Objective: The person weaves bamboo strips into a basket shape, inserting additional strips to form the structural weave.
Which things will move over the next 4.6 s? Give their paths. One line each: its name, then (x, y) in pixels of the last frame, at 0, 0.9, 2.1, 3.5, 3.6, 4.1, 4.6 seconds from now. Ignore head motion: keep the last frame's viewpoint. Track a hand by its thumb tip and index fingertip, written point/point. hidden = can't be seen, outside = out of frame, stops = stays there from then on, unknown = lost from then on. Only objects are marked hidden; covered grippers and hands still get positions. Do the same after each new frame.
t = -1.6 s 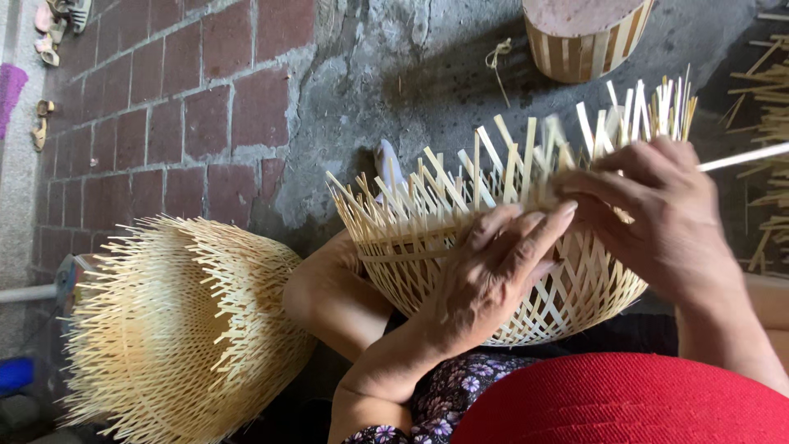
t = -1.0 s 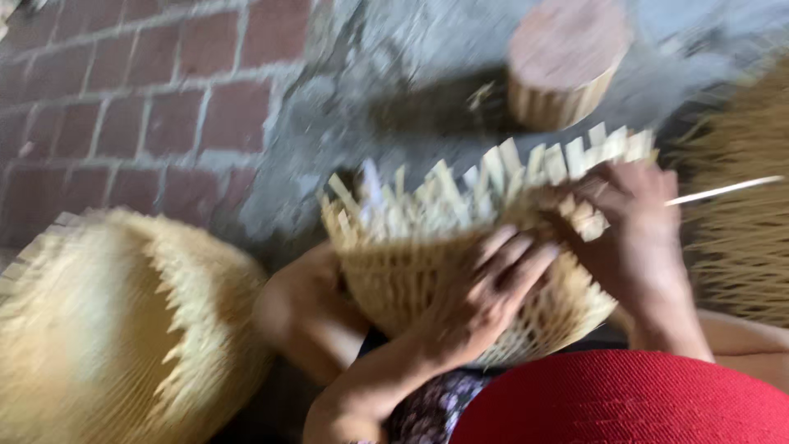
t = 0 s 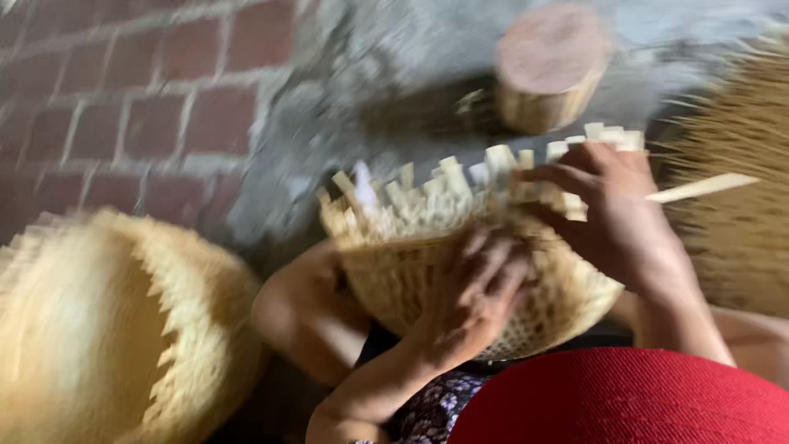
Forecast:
open-weave bamboo basket: (487, 259) (486, 268) (507, 282) (515, 267) (516, 268) (515, 269) (510, 267)
long thin bamboo strip: (684, 191) (645, 222) (626, 242) (597, 233) stops
left hand: (523, 286)/(519, 253) (534, 284)/(540, 256) (362, 257)/(356, 250) (508, 281)/(505, 264) stops
right hand: (598, 163)/(561, 169) (516, 233)/(516, 222) (645, 226)/(630, 216) (570, 270)/(585, 259) (569, 267)/(583, 259) (542, 296)/(554, 294) (541, 296)/(553, 296)

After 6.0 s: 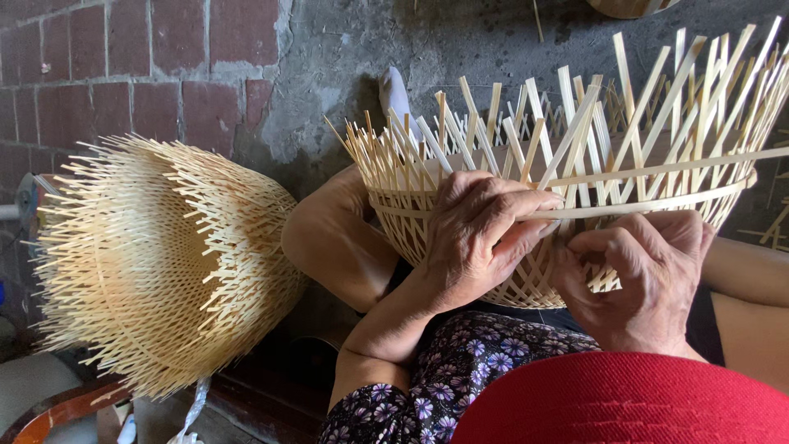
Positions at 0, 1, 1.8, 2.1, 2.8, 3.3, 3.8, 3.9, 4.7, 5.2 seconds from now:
open-weave bamboo basket: (557, 203) (567, 214) (570, 217) (569, 222) (577, 221) (581, 223) (578, 224) (581, 226) (570, 227) (568, 224)
long thin bamboo strip: (666, 169) (697, 183) (694, 192) (678, 190) (688, 198) (694, 189) (696, 194) (700, 196) (688, 201) (691, 196)
left hand: (552, 227)/(550, 198) (557, 211)/(544, 158) (545, 204)/(552, 174) (553, 207)/(557, 158) (566, 208)/(562, 179) (585, 210)/(567, 141) (586, 213)/(573, 160) (586, 214)/(572, 173) (582, 210)/(580, 184) (576, 204)/(580, 188)
right hand: (560, 247)/(579, 249) (666, 180)/(681, 165) (602, 189)/(616, 163) (607, 189)/(613, 158) (609, 200)/(617, 170) (682, 127)/(692, 117) (639, 168)/(688, 100) (652, 190)/(681, 130) (661, 208)/(678, 207) (650, 201)/(669, 203)

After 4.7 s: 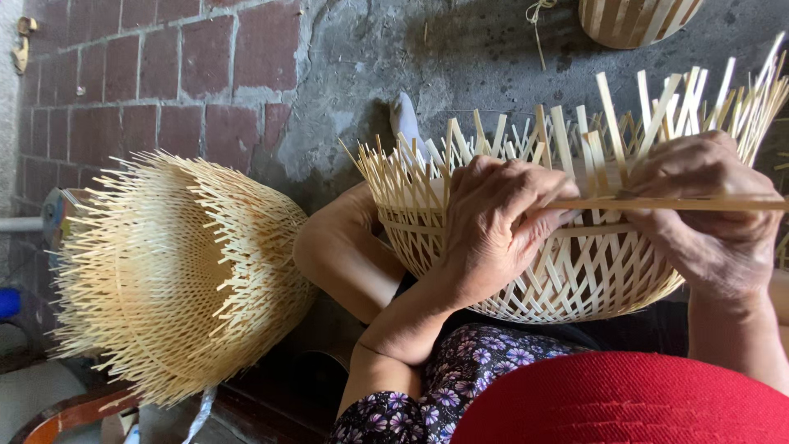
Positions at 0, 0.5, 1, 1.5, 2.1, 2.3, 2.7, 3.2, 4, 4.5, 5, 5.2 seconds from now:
open-weave bamboo basket: (561, 228) (560, 225) (557, 226) (561, 226) (572, 223) (573, 223) (577, 227) (582, 226) (594, 224) (587, 224) stops
long thin bamboo strip: (666, 203) (669, 200) (626, 218) (647, 187) (679, 182) (686, 180) (706, 183) (714, 179) (736, 184) (728, 190) (719, 179) (660, 190)
left hand: (572, 214)/(569, 188) (565, 207)/(568, 190) (553, 212)/(558, 204) (546, 206)/(552, 175) (571, 219)/(545, 182) (578, 219)/(586, 183) (585, 202)/(580, 137) (590, 213)/(589, 177) (601, 211)/(611, 158) (595, 215)/(606, 149) (600, 219)/(602, 138) (590, 212)/(592, 141)
right hand: (641, 209)/(657, 209) (636, 206)/(653, 208) (618, 214)/(634, 207) (643, 189)/(656, 181) (638, 195)/(651, 188) (681, 198)/(697, 185) (715, 187)/(726, 169) (611, 213)/(609, 175) (671, 185)/(667, 194) (644, 206)/(642, 187) (694, 231)/(675, 216) (674, 202)/(679, 194)

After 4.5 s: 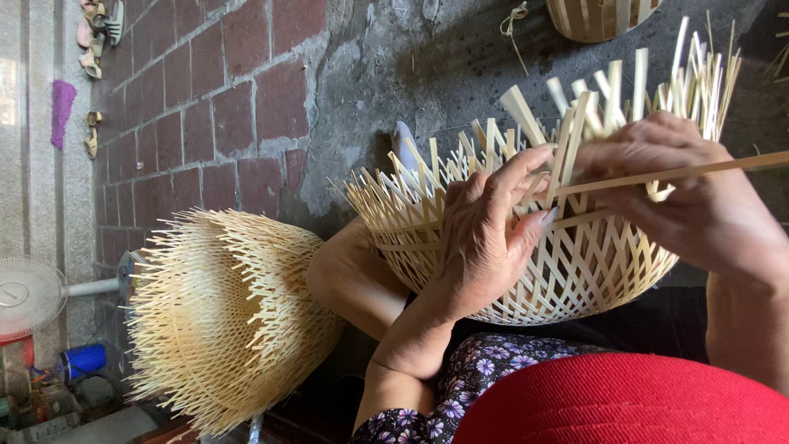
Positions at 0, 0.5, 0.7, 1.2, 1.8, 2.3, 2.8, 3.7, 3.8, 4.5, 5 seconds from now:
open-weave bamboo basket: (542, 222) (536, 224) (539, 225) (542, 210) (539, 219) (543, 211) (533, 224) (517, 222) stops
long thin bamboo strip: (666, 174) (648, 166) (614, 179) (599, 177) (602, 180) (632, 171) (586, 188) (757, 147) (771, 144) (756, 136) (757, 135)
left hand: (551, 212)/(533, 154) (553, 216)/(519, 148) (546, 210)/(513, 151) (579, 328)/(536, 253) (537, 286)/(478, 238) (561, 261)/(540, 233) (560, 257)/(569, 223) (567, 260)/(580, 218) (567, 262)/(580, 222) (572, 255)/(580, 207) (578, 262)/(576, 212)
right hand: (599, 197)/(591, 180) (641, 218)/(622, 205) (629, 189)/(632, 181) (636, 170)/(644, 177) (628, 172)/(651, 172) (666, 169)/(686, 168) (609, 188)/(619, 163) (578, 178)/(589, 144) (575, 180)/(584, 143) (587, 174)/(587, 123) (582, 171)/(573, 155)

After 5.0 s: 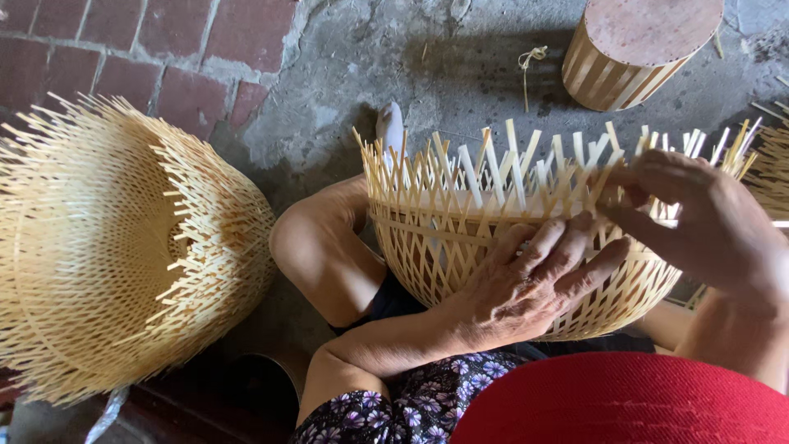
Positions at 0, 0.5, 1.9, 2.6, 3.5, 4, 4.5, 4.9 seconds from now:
open-weave bamboo basket: (542, 238) (538, 237) (554, 230) (540, 255) (552, 250) (580, 255) (574, 256) (583, 257)
long thin bamboo strip: (779, 224) (754, 220) (674, 216) (652, 242) (680, 233) (681, 249) (671, 265) (687, 250)
left hand: (590, 293)/(619, 246) (594, 295)/(616, 245) (448, 213)/(430, 190) (379, 199)/(373, 188) (566, 268)/(568, 207) (576, 272)/(585, 204) (606, 280)/(586, 216) (604, 270)/(607, 229)
right hand: (614, 212)/(605, 195) (599, 198)/(612, 168) (767, 220)/(752, 209) (719, 223)/(684, 215) (719, 238)/(702, 223) (612, 257)/(643, 235) (621, 268)/(662, 239) (659, 235)/(663, 215)

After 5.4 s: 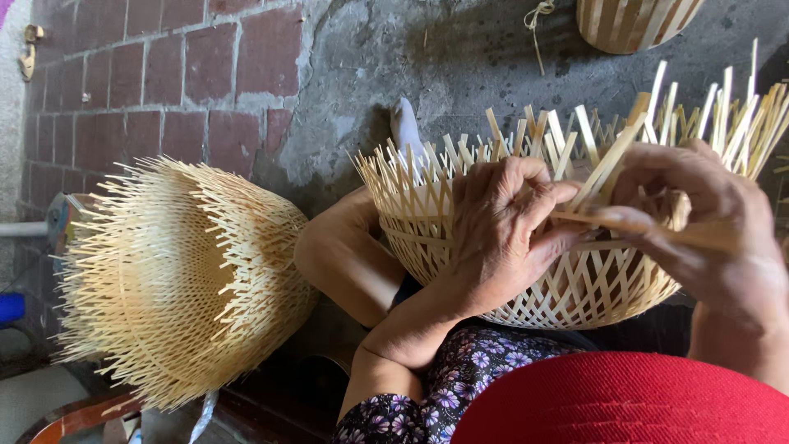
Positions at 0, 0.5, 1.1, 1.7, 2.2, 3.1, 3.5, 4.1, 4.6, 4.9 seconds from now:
open-weave bamboo basket: (561, 228) (551, 230) (542, 234) (549, 233) (561, 227) (573, 228) (577, 228) (576, 217) (584, 221) (575, 229)
long thin bamboo strip: (666, 234) (654, 233) (642, 220) (663, 197) (635, 206) (629, 206) (628, 206) (692, 187) (704, 190) (717, 196)
left hand: (584, 242)/(572, 192) (596, 253)/(552, 154) (581, 232)/(540, 157) (548, 220)/(547, 156) (592, 262)/(559, 187) (558, 219)/(546, 215) (597, 254)/(573, 204) (592, 241)/(582, 190) (589, 250)/(576, 196) (595, 255)/(594, 194)
right hand: (608, 213)/(617, 183) (577, 198)/(592, 191) (638, 222)/(645, 203) (635, 219)/(661, 189) (661, 205)/(676, 205) (673, 207)/(682, 192) (666, 206)/(680, 203) (594, 277)/(589, 261) (660, 235)/(682, 235) (719, 211)/(732, 199)

